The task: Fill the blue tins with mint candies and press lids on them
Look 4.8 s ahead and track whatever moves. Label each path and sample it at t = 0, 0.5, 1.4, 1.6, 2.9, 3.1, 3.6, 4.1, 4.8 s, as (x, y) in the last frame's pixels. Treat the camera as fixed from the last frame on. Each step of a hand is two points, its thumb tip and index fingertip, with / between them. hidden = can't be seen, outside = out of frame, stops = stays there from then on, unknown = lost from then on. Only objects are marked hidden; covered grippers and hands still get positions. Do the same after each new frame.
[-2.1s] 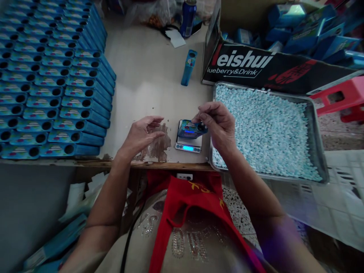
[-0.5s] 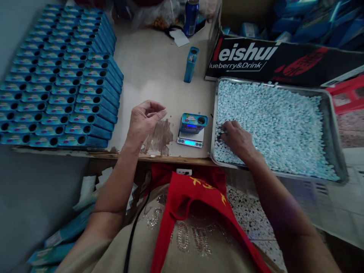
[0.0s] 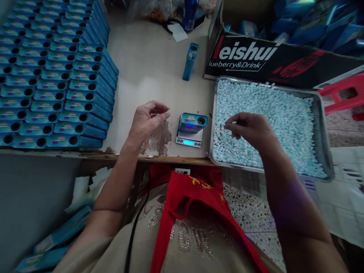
blue mint tin: (193, 122) (193, 122) (193, 122) (193, 122) (193, 122) (193, 122) (193, 122) (183, 99) hidden
blue mint tin: (191, 61) (191, 61) (191, 61) (191, 61) (191, 61) (191, 61) (191, 61) (191, 61) (184, 64)
left hand: (170, 115)/(167, 112) (161, 117)/(157, 114) (159, 112)/(154, 110) (169, 116)/(164, 112) (163, 121)/(160, 115) (168, 123)/(167, 116) (168, 125)/(167, 117) (178, 100)/(184, 91) (111, 48)/(104, 52)
right hand: (221, 125)/(223, 127) (197, 121)/(195, 122) (229, 133)/(229, 132) (228, 133)/(229, 132) (222, 142)/(218, 138) (222, 138)/(218, 135) (217, 124)/(211, 122) (223, 126)/(230, 116) (193, 66)/(187, 59)

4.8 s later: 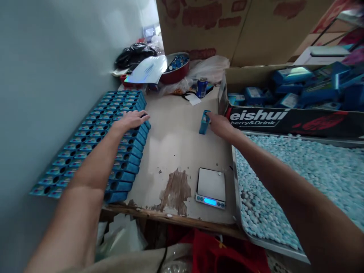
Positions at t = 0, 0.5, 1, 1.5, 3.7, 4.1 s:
blue mint tin: (205, 122) (213, 162) (216, 182) stops
left hand: (151, 117)/(146, 119) (161, 115)/(146, 118) (172, 145)/(169, 131) (164, 170)/(165, 162) (187, 153)/(185, 153) (186, 153)/(186, 153)
right hand: (213, 123)/(207, 117) (220, 164)/(221, 164) (234, 169)/(226, 167) (224, 170)/(219, 172) (295, 173)/(291, 185) unknown

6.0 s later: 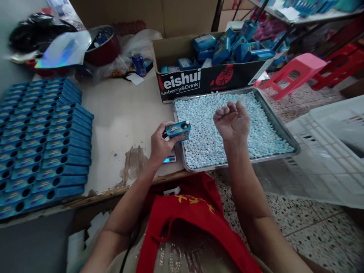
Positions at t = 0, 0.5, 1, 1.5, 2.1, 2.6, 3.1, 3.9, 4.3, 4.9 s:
blue mint tin: (177, 131) (162, 145) (162, 145) (166, 144) (163, 145) (120, 99) (73, 110) (66, 108) stops
small digital scale: (169, 157) (169, 157) (169, 157) (169, 157) (169, 157) (169, 157) (169, 157) (169, 157) (162, 151) (144, 132)
right hand: (234, 99)/(228, 108) (214, 141)/(216, 139) (205, 148)/(205, 142) (204, 149)/(203, 145) (204, 147)/(202, 146) (204, 149)/(203, 148) (205, 148)/(203, 148) (162, 173)/(158, 166) (160, 171)/(155, 163) (150, 144)/(131, 125)

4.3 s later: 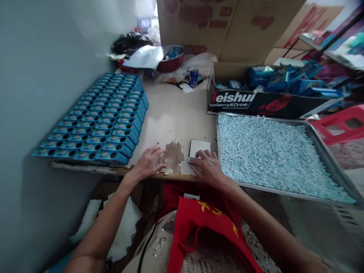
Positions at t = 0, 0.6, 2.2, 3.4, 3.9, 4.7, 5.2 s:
small digital scale: (199, 149) (186, 129) (190, 100) stops
holographic sticker sheet: (144, 57) (144, 57) (138, 42) (197, 62) (202, 64) stops
red metal bowl of lids: (170, 58) (170, 58) (170, 58) (170, 58) (163, 53) (169, 119) (169, 117)
left hand: (166, 164)/(166, 151) (166, 169)/(165, 154) (137, 45)/(141, 52) (179, 66)/(177, 72) (161, 64)/(162, 61) (157, 130)/(153, 129) (159, 112)/(158, 107)
right hand: (193, 167)/(190, 158) (188, 140)/(178, 120) (178, 131)/(175, 128) (176, 129)/(173, 125) (175, 128)/(173, 125) (209, 125)/(209, 130) (170, 108)/(170, 109)

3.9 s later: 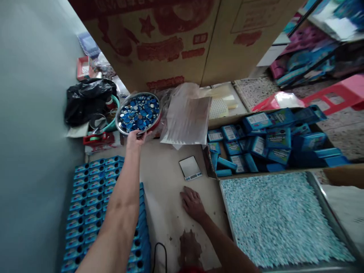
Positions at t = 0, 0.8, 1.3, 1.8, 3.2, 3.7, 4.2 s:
red metal bowl of lids: (139, 114) (181, 214) (183, 222) stops
handful of blue lids: hidden hidden hidden (169, 218) hidden (142, 234) (140, 236)
small round blue lid: hidden hidden hidden hidden (160, 225) (144, 187) (141, 189)
left hand: (143, 132)/(142, 128) (177, 247)/(172, 244) (172, 223)/(168, 215) (164, 209)/(164, 208) unknown
right hand: (184, 199)/(180, 193) (227, 223)/(225, 217) (177, 200)/(175, 191) (168, 211)/(166, 212) (162, 221)/(158, 220) (145, 183)/(143, 184) (143, 189)/(141, 184)

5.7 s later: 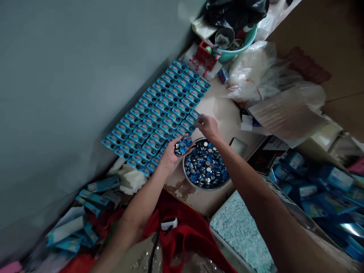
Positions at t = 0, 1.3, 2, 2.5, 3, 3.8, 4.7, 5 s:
handful of blue lids: (183, 146) (174, 145) (176, 146) (172, 148) (173, 150) (173, 152) (172, 150) (165, 147)
small round blue lid: hidden hidden hidden hidden hidden (179, 146) (184, 145) (191, 134)
left hand: (181, 138)/(187, 135) (171, 139)/(176, 134) (174, 138)/(178, 136) (171, 139)/(176, 137) (173, 141)/(177, 139) (173, 142)/(178, 138) (171, 141)/(177, 138) (162, 139)/(168, 137)
right hand: (194, 127)/(194, 126) (187, 134)/(184, 132) (182, 143)/(182, 142) (179, 145)/(180, 143) (182, 143)/(179, 144) (179, 146)/(177, 145) (185, 143)/(185, 144) (190, 135)/(188, 134)

